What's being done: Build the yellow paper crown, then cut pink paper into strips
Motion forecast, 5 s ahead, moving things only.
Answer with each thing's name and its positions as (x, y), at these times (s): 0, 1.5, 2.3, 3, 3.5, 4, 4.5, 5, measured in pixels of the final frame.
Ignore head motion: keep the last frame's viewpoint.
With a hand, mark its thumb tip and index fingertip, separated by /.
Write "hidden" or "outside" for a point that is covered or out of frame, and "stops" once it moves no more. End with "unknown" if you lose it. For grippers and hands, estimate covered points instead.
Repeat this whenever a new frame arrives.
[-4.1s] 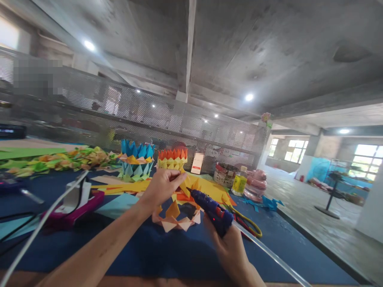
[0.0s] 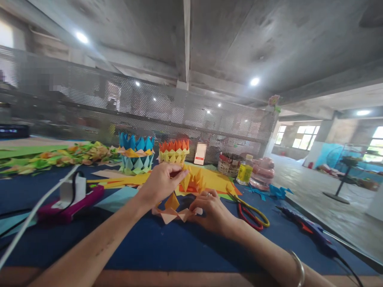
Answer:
right hand: (187, 218)/(191, 215) (193, 218)/(200, 228) (190, 219)/(197, 223) (188, 222)/(199, 225) (187, 220)/(200, 228) (189, 218)/(202, 227) (188, 219)/(201, 227) (192, 217)/(200, 221)

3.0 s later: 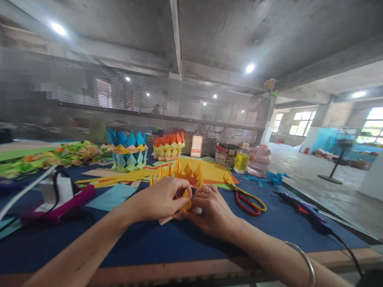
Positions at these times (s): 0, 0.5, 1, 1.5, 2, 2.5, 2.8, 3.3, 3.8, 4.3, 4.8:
left hand: (187, 201)/(190, 203) (188, 203)/(189, 207) (179, 207)/(181, 202) (180, 208)/(179, 208) (181, 207)/(174, 206) (180, 209)/(174, 211) (178, 209)/(174, 208) (178, 207)/(180, 206) unknown
right hand: (183, 213)/(195, 216) (182, 211)/(196, 218) (184, 209)/(198, 217) (183, 210)/(197, 217) (187, 208)/(195, 212) (187, 209)/(194, 214) (184, 212)/(193, 213) (185, 206)/(194, 213) (179, 222)/(188, 206) (203, 183)/(196, 184) (204, 180)/(212, 186)

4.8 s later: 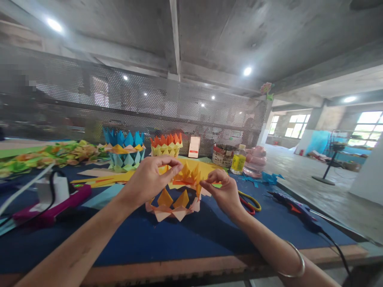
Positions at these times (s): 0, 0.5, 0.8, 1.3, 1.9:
left hand: (183, 165)/(182, 169) (182, 162)/(179, 166) (182, 164)/(179, 168) (182, 163)/(179, 168) (188, 174)/(179, 186)
right hand: (201, 180)/(208, 186) (203, 177)/(208, 183) (212, 173)/(208, 179) (222, 168)/(220, 175) (180, 218)/(186, 203)

